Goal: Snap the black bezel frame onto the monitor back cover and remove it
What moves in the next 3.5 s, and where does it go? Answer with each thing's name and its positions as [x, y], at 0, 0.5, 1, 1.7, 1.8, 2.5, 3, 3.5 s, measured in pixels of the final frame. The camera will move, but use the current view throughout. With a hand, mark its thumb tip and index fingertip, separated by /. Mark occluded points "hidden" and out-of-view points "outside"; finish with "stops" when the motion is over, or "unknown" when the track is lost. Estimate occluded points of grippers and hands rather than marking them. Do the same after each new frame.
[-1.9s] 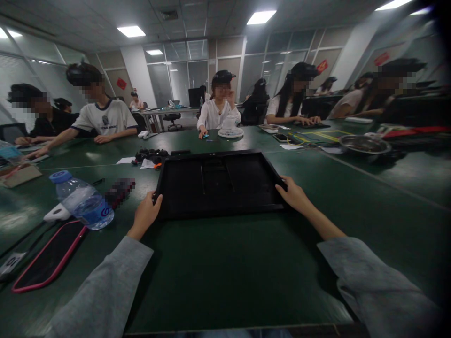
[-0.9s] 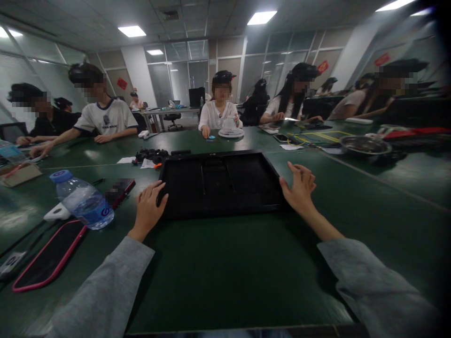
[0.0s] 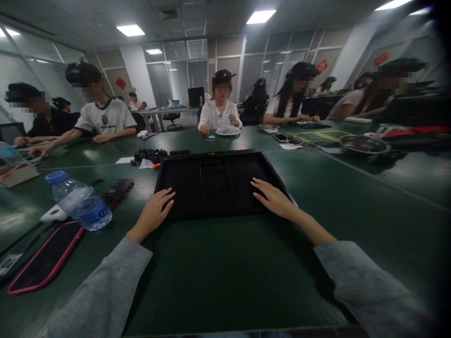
left hand: [172, 201]/[175, 194] [171, 201]/[175, 191] [187, 199]/[189, 187] [185, 198]/[182, 179] [186, 199]/[186, 186] [186, 200]/[188, 190] [185, 199]/[185, 186] [184, 199]/[185, 186]
right hand: [254, 194]/[248, 183] [255, 194]/[248, 184] [255, 192]/[259, 170] [253, 193]/[248, 181] [254, 192]/[252, 175] [255, 191]/[253, 175] [255, 191]/[257, 172] [255, 192]/[252, 179]

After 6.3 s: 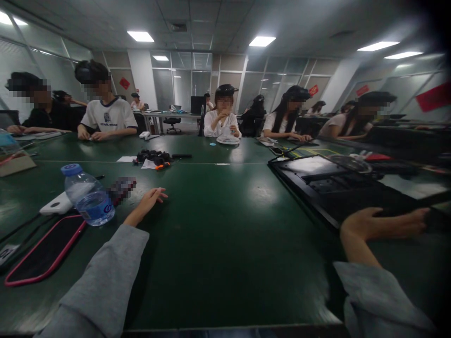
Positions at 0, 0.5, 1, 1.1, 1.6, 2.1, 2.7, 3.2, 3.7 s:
black rectangular bezel frame: [349, 178] [285, 159] [224, 181] [220, 187] [219, 197] stops
left hand: [163, 188]/[165, 191] [162, 187]/[163, 189] [167, 190]/[166, 185] [165, 193]/[165, 190] [166, 198]/[163, 194] stops
right hand: [374, 211]/[426, 210] [314, 192]/[341, 177] [283, 190]/[288, 180] [276, 193]/[277, 185] [274, 201]/[271, 195] unknown

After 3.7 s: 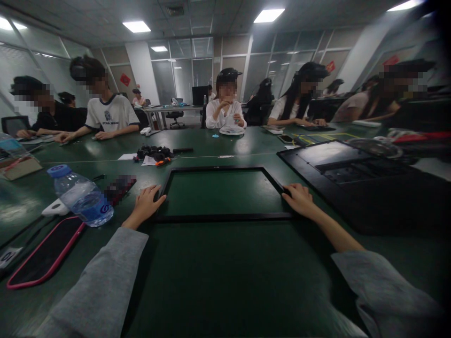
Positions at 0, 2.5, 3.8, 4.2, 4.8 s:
black rectangular bezel frame: [220, 192] [215, 144] [239, 171] [238, 175] [232, 178]
black monitor back cover: [359, 177] hidden [237, 178] [237, 178] [232, 180]
left hand: [164, 195]/[161, 187] [175, 190]/[172, 192] [187, 204]/[184, 197] [184, 199]/[182, 190] [168, 191]/[165, 186]

